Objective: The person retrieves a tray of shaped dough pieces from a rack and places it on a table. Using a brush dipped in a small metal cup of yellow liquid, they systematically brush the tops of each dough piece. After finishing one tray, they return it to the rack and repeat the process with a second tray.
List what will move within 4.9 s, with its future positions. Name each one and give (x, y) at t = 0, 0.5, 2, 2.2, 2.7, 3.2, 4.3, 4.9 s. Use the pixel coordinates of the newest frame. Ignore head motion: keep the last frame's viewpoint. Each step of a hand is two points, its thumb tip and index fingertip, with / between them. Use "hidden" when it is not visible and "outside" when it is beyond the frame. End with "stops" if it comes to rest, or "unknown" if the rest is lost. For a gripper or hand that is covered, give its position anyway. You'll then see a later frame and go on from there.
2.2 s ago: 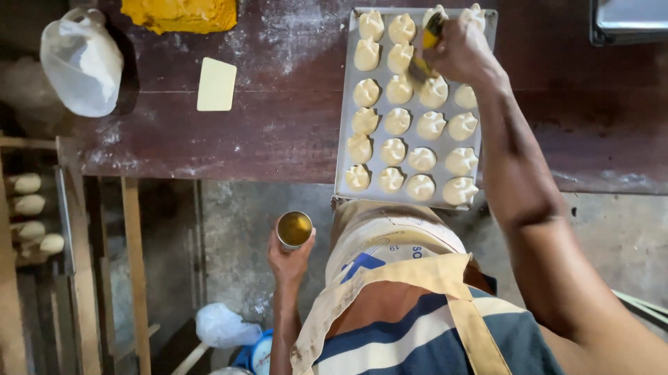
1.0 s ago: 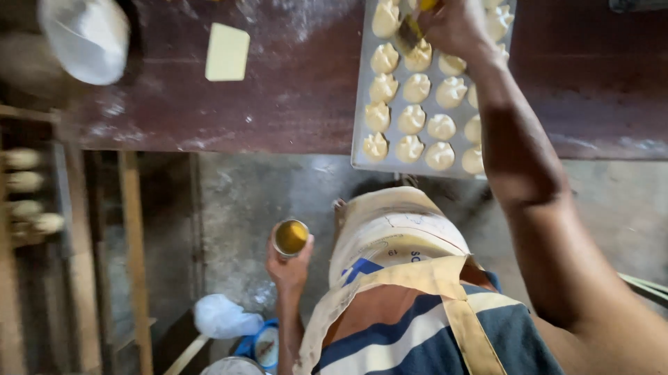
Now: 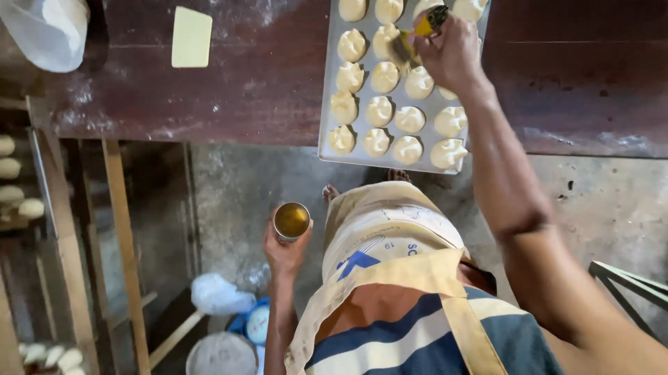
yellow-handled pastry brush: (417, 33) (389, 38) (390, 83) (383, 79) (391, 62) (375, 62) (383, 129) (384, 130)
small metal cup of yellow liquid: (291, 221) (313, 242) (269, 240) (289, 238) (300, 249) (251, 243) (307, 274) (310, 281)
left hand: (310, 224)/(282, 207) (333, 241)/(302, 231) (287, 243)/(260, 229) (307, 238)/(281, 224) (319, 248)/(291, 236) (269, 245)/(242, 230) (324, 272)/(297, 263) (329, 278)/(302, 268)
right hand: (418, 34)/(418, 24) (404, 30)/(402, 29) (391, 88)/(395, 90) (380, 88)/(381, 75) (394, 65)/(402, 65) (365, 67)/(381, 45) (378, 133)/(381, 126) (380, 137)/(382, 128)

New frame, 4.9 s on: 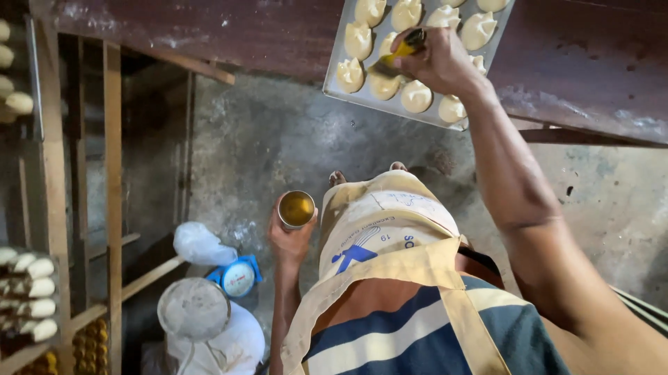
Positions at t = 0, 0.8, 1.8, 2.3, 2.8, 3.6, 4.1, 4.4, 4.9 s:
yellow-handled pastry brush: (398, 54) (391, 44) (453, 69) (405, 146) (398, 142) (429, 131) (405, 151) (428, 145) (467, 83)
small metal cup of yellow liquid: (295, 209) (250, 182) (374, 173) (398, 146) (389, 147) (401, 145) (371, 156) (378, 144) (342, 127)
left hand: (314, 211)/(289, 195) (265, 193)/(242, 167) (386, 184)/(363, 160) (411, 155)/(394, 126) (390, 165)/(385, 127) (408, 166)/(394, 125) (372, 180)/(363, 139) (377, 164)/(370, 125) (353, 143)/(337, 111)
right hand: (393, 61)/(396, 53) (388, 50)/(391, 47) (458, 61)/(453, 57) (401, 152)/(397, 144) (397, 153)/(392, 140) (435, 135)/(432, 119) (417, 143)/(419, 141) (450, 142)/(449, 138) (468, 76)/(476, 71)

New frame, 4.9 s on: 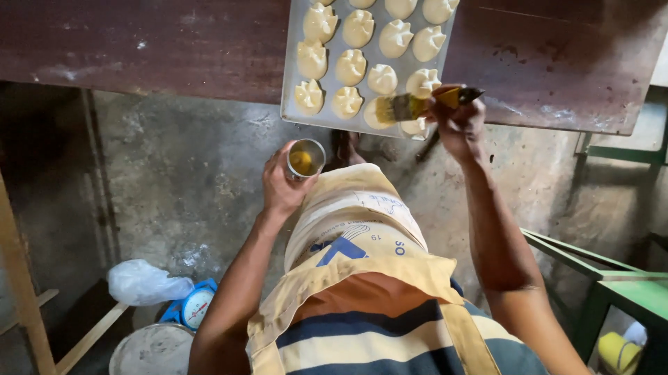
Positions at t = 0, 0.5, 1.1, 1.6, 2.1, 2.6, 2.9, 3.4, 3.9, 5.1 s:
yellow-handled pastry brush: (426, 104) (453, 56) outside outside outside outside outside outside outside outside
small metal cup of yellow liquid: (306, 158) (287, 165) (288, 145) (296, 145) (240, 115) (202, 105) (250, 143) (286, 173) (212, 154) (266, 172)
left hand: (319, 172)/(298, 142) (302, 172)/(275, 149) (308, 147)/(278, 131) (317, 148)/(284, 130) (262, 119)/(234, 99) (229, 109)/(192, 87) (273, 140)/(234, 136) (308, 169)/(274, 163) (237, 152)/(201, 144) (290, 167)/(259, 162)
right hand: (427, 98)/(432, 92) (453, 48)/(457, 46) outside outside outside outside outside outside outside outside

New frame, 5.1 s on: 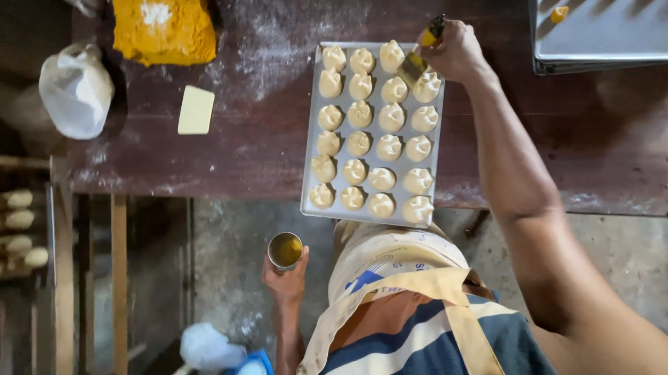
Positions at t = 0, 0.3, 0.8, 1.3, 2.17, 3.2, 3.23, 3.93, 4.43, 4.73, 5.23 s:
yellow-handled pastry brush: (423, 49) (420, 45) (400, 54) (426, 77) (415, 72) hidden hidden (415, 126) (411, 124) (417, 129) (385, 140)
small metal cup of yellow liquid: (285, 251) (305, 275) (278, 255) (249, 237) (298, 248) (241, 234) (240, 234) (310, 283) (297, 289) (254, 286) (230, 273)
left hand: (305, 247)/(281, 243) (324, 272)/(295, 267) (298, 256)/(272, 246) (266, 243)/(245, 227) (317, 249)/(295, 239) (257, 238)/(235, 221) (258, 238)/(237, 222) (329, 280)/(301, 270) (317, 288)/(288, 279) (274, 286)/(248, 274) (247, 278)/(225, 261)
right hand: (421, 50)/(424, 43) (421, 47)/(417, 42) (404, 57)/(402, 56) (429, 76)/(433, 71) (416, 78)/(413, 71) unknown

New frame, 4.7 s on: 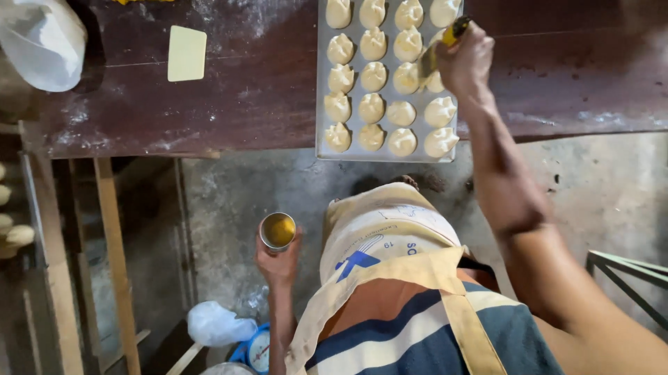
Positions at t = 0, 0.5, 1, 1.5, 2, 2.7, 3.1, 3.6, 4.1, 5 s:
yellow-handled pastry brush: (440, 47) (410, 58) (425, 68) (416, 76) (427, 60) (425, 115) (429, 119) (417, 101) (446, 153) (395, 237)
small metal cup of yellow liquid: (278, 231) (250, 221) (289, 225) (310, 234) (280, 218) (289, 222) (341, 254) (367, 276) (345, 248) (388, 231)
left hand: (299, 229)/(269, 219) (268, 225)/(242, 210) (309, 225)/(280, 213) (328, 231)/(298, 225) (299, 221)/(269, 205) (308, 225)/(282, 209) (360, 253)/(332, 243) (385, 274)/(355, 265) (358, 257)/(333, 236) (394, 240)/(380, 214)
right hand: (447, 36)/(449, 35) (407, 64)/(407, 57) (422, 72)/(422, 67) (416, 81)/(414, 71) (432, 65)/(432, 59) (429, 112)/(427, 108) (430, 121)/(428, 115) (412, 106)/(415, 95) (448, 153)/(451, 143) (392, 244)/(389, 233)

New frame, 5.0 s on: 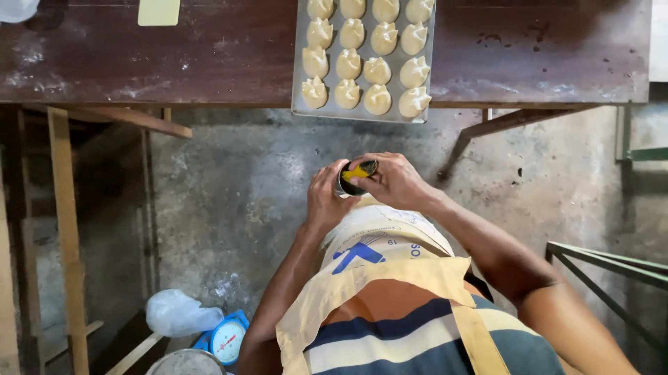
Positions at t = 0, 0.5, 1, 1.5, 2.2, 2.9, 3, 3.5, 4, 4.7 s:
yellow-handled pastry brush: (357, 173) (429, 152) (428, 144) (457, 129) (455, 110) (460, 50) (478, 38) outside outside outside
small metal cup of yellow liquid: (353, 178) (397, 168) (397, 162) (388, 145) (389, 138) (344, 144) (341, 144) (336, 125) (345, 108) (282, 92)
left hand: (358, 189)/(345, 160) (401, 183)/(390, 151) (405, 177)/(392, 146) (393, 164)/(379, 130) (392, 156)/(381, 121) (356, 153)/(334, 130) (354, 153)/(331, 131) (351, 134)/(326, 110) (362, 114)/(335, 92) (299, 101)/(275, 77)
right hand: (354, 180)/(351, 168) (432, 146)/(428, 142) (437, 135)/(433, 133) (480, 121)/(474, 119) (475, 99)/(471, 97) (472, 38)/(471, 40) (485, 27)/(485, 28) outside outside outside

